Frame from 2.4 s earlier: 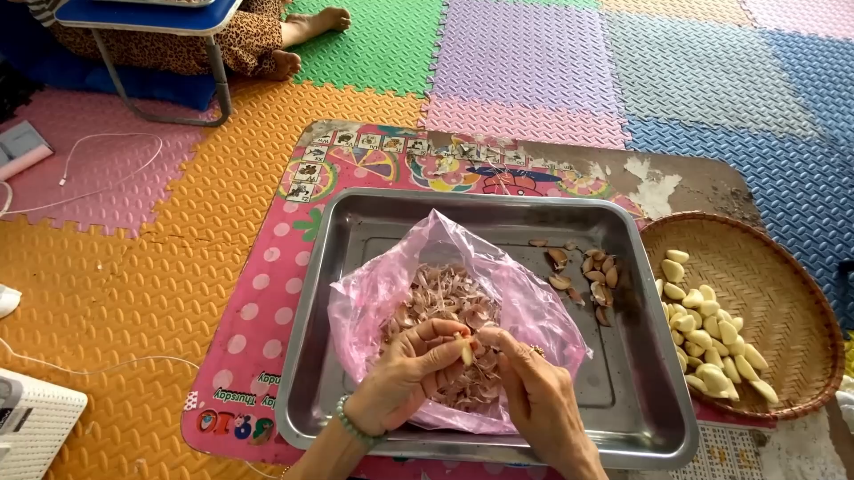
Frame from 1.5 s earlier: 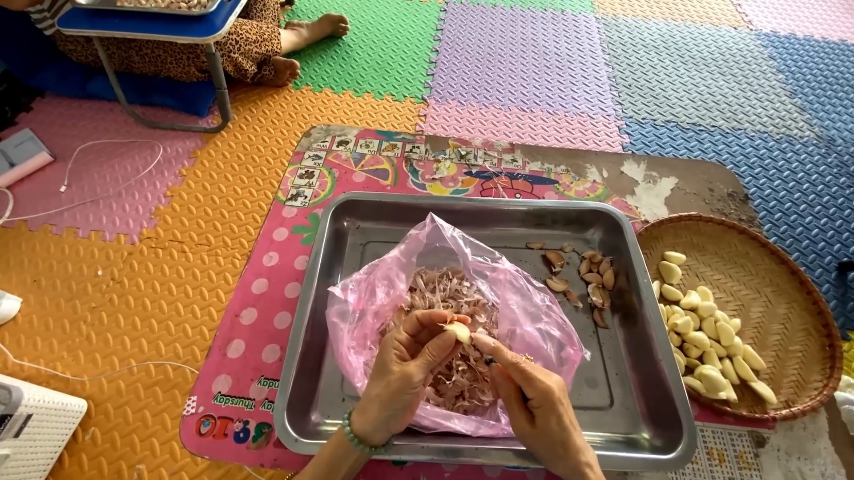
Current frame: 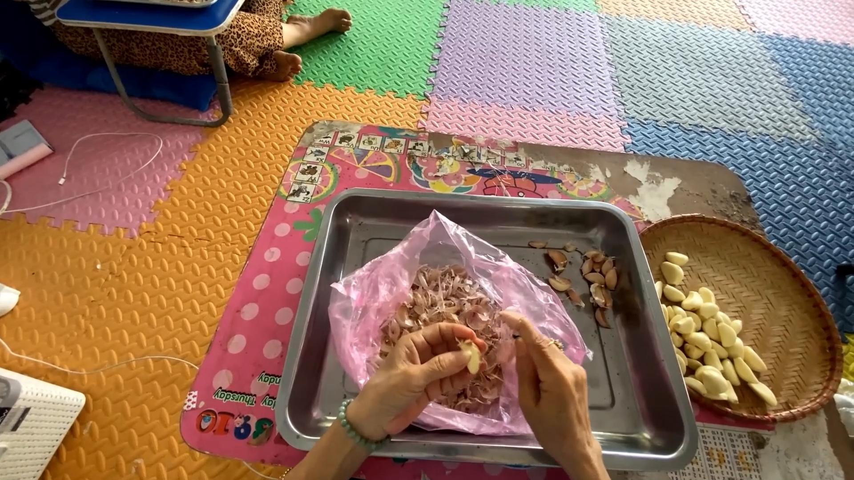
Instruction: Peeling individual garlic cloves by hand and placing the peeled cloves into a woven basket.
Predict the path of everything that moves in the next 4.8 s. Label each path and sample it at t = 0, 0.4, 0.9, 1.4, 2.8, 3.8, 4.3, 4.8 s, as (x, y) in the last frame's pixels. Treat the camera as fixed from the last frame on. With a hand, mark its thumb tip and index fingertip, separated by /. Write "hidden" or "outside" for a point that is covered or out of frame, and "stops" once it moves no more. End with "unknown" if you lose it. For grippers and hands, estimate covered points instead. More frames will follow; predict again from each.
small black-handled knife: (516, 337) (496, 366) (500, 354) (519, 354) (504, 363) (502, 366) (504, 360) (504, 359)
left hand: (462, 358)/(472, 335) (453, 344)/(461, 323) (456, 348)/(465, 330) (459, 357)/(464, 341) (459, 356)/(463, 337) (464, 361)/(468, 340) (482, 367)/(473, 332) (479, 366)/(474, 336)
right hand: (516, 348)/(510, 317) (499, 377)/(487, 334) (505, 371)/(492, 335) (523, 367)/(505, 333) (500, 377)/(492, 337) stops

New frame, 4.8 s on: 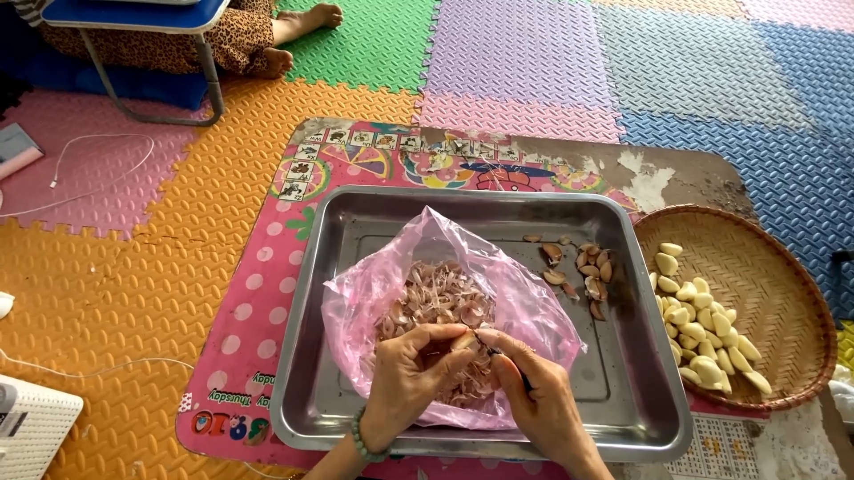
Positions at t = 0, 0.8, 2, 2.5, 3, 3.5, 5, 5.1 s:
small black-handled knife: (498, 353) (499, 352) (494, 359) (492, 361) (491, 361) (490, 361) (510, 338) (509, 340)
left hand: (472, 361)/(467, 331) (475, 360)/(470, 347) (459, 354)/(456, 322) (456, 350)/(456, 317) (457, 347)/(457, 315) (455, 347)/(457, 317) (457, 354)/(459, 327) (461, 352)/(464, 326)
right hand: (496, 367)/(485, 332) (496, 366)/(486, 333) (494, 373)/(481, 340) (490, 376)/(478, 341) (489, 377)/(478, 342) (491, 377)/(477, 340) (510, 355)/(502, 319) (510, 355)/(501, 325)

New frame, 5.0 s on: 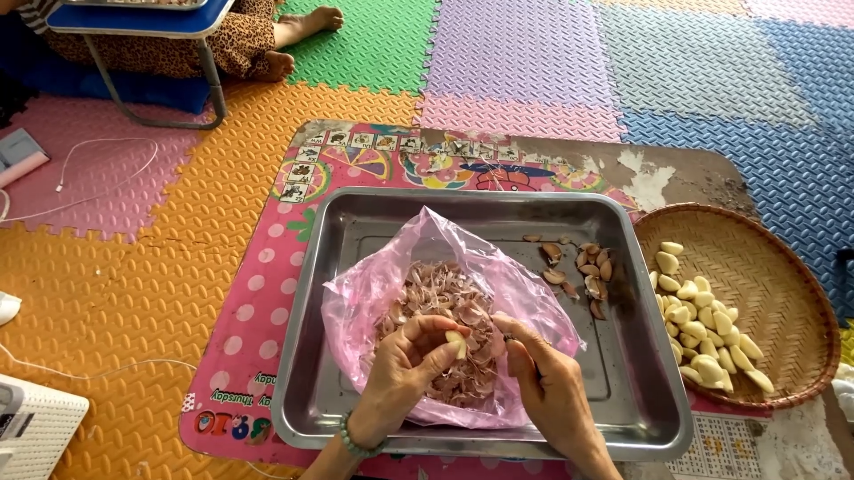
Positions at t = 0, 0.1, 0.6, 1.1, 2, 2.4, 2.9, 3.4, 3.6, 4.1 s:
pale plump garlic clove: (456, 344) (456, 342) (464, 344) (465, 345) (446, 326) (441, 319) (451, 325) stops
small black-handled knife: (508, 339) (508, 341) (489, 357) (485, 354) (511, 338) (500, 347) (484, 349) stops
left hand: (456, 354)/(458, 327) (460, 353)/(463, 327) (467, 358)/(455, 312) (469, 360)/(454, 318) (444, 337)/(442, 316) (440, 331)/(437, 307) (453, 338)/(452, 312) (462, 344)/(460, 320) stops
right hand: (509, 355)/(501, 320) (509, 355)/(500, 326) (485, 370)/(471, 331) (486, 368)/(472, 332) (511, 353)/(502, 319) (495, 361)/(491, 331) (489, 368)/(478, 331) (493, 361)/(483, 325) stops

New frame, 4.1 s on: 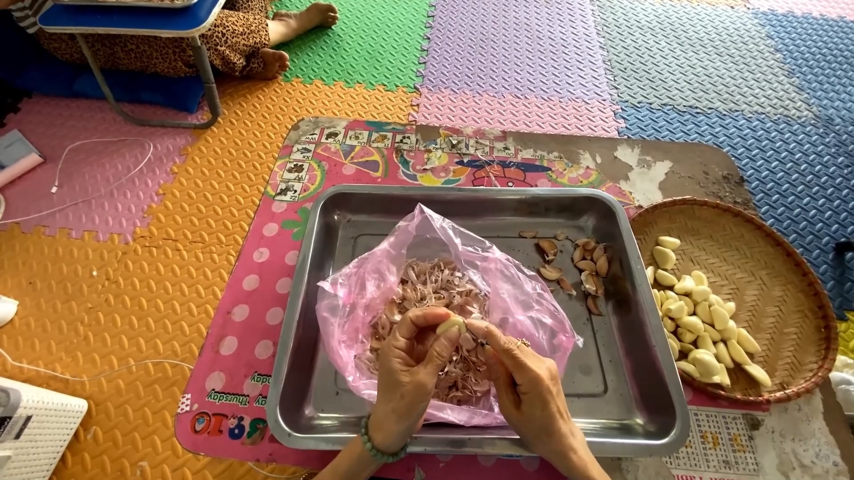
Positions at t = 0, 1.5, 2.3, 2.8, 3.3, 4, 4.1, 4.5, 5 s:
pale plump garlic clove: (451, 327) (453, 329) (457, 339) (462, 354) (460, 347) (455, 330) (455, 330) (454, 334) (448, 327)
small black-handled knife: (486, 344) (486, 348) (493, 341) (508, 334) (513, 332) (486, 356) (485, 355) (492, 346) (513, 333)
left hand: (457, 338)/(451, 319) (446, 335)/(452, 315) (451, 343)/(459, 323) (456, 364)/(460, 332) (445, 349)/(451, 328) (442, 337)/(447, 314) stops
right hand: (488, 360)/(479, 322) (490, 366)/(475, 328) (496, 359)/(487, 322) (508, 349)/(501, 315) (512, 349)/(509, 312) (481, 369)/(469, 329) (482, 371)/(471, 330) (492, 363)/(479, 325) (513, 350)/(507, 313)

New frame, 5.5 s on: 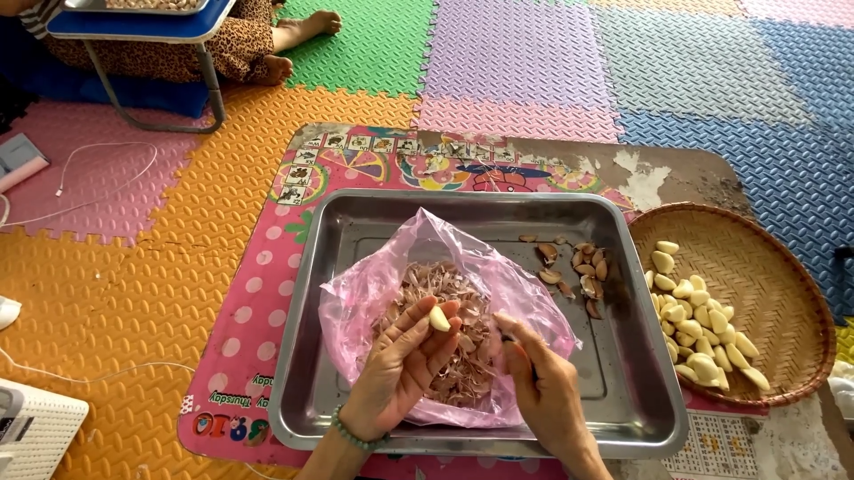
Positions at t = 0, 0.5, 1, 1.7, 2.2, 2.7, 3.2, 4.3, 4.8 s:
pale plump garlic clove: (439, 319) (644, 311) hidden hidden hidden hidden hidden hidden hidden
slender curved garlic clove: (548, 276) (548, 276) (548, 276) (569, 275) (582, 274) (552, 276) (480, 348) (480, 341) (482, 341)
small black-handled knife: (508, 339) (566, 417) hidden hidden hidden (566, 420) (506, 379) (498, 349) (494, 353)
left hand: (422, 324)/(435, 300) (636, 331)/(653, 298) (719, 293)/(769, 292) (547, 278)/(550, 283) (565, 283)/(571, 274) (522, 288)/(534, 269) (470, 356)/(482, 337) (473, 346)/(475, 318) (477, 356)/(472, 316)
right hand: (507, 354)/(502, 321) (472, 390)/(464, 381) unknown

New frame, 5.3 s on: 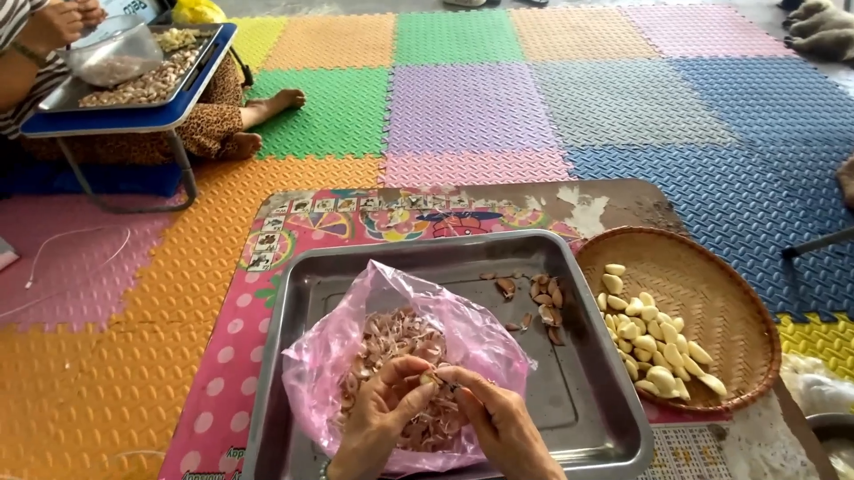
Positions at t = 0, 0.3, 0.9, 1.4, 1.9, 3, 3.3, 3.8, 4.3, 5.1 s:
slender curved garlic clove: (431, 380) (428, 370) (405, 373) (400, 359) (409, 364) (425, 369) (427, 366) (430, 371) stops
small black-handled knife: (456, 388) (457, 382) (462, 382) (462, 385) (460, 388) (467, 385) (463, 392) (460, 387) (472, 378) (460, 390)
left hand: (432, 396)/(432, 372) (434, 385)/(429, 362) (406, 380)/(407, 359) (389, 367)/(391, 348) (397, 373)/(397, 352) (415, 373)/(430, 344) (414, 373)/(427, 347) (417, 374)/(430, 351) (414, 372)/(431, 347) (420, 377)/(434, 351)
right hand: (459, 402)/(443, 371) (462, 395)/(447, 366) (461, 394)/(448, 363) (459, 398)/(448, 370) (462, 400)/(446, 372) (467, 399)/(457, 371) (464, 405)/(449, 371) (467, 402)/(451, 369) (475, 393)/(462, 361) (464, 407)/(448, 371)

